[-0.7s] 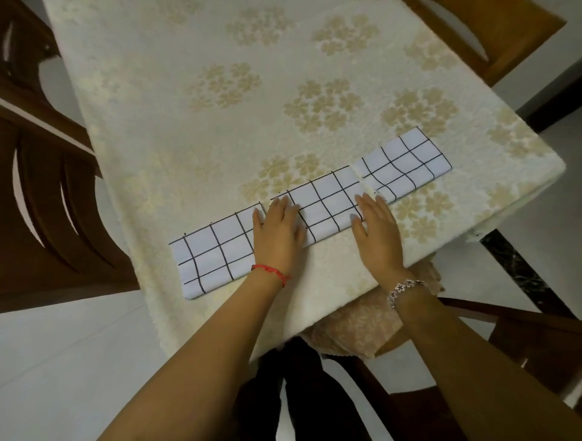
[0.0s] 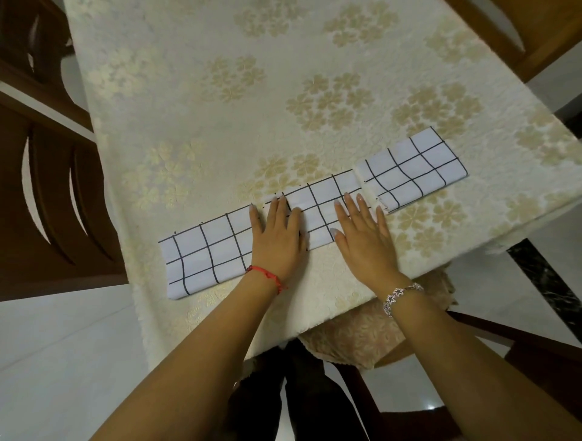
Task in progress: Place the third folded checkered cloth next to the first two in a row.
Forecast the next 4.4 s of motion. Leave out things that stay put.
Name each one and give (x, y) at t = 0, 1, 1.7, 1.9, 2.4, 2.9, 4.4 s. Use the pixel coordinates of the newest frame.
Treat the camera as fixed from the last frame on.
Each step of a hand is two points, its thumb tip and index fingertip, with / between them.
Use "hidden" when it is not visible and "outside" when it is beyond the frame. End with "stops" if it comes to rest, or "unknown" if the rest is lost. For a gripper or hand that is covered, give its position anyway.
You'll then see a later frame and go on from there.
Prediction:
folded white checkered cloth: (211, 253) (211, 253) (211, 253) (211, 253) (211, 253) (219, 245) (226, 247)
left hand: (302, 229)/(292, 215) (336, 229)/(326, 211) (376, 225)/(380, 206) (378, 224)/(381, 206) (256, 224)/(246, 201) (182, 263)/(164, 248) (195, 258)/(187, 242)
right hand: (334, 229)/(339, 199) (409, 191)/(417, 173) (442, 180)/(467, 164) (440, 182)/(466, 167) (362, 196)/(376, 171) (268, 255)/(263, 230) (284, 250)/(292, 219)

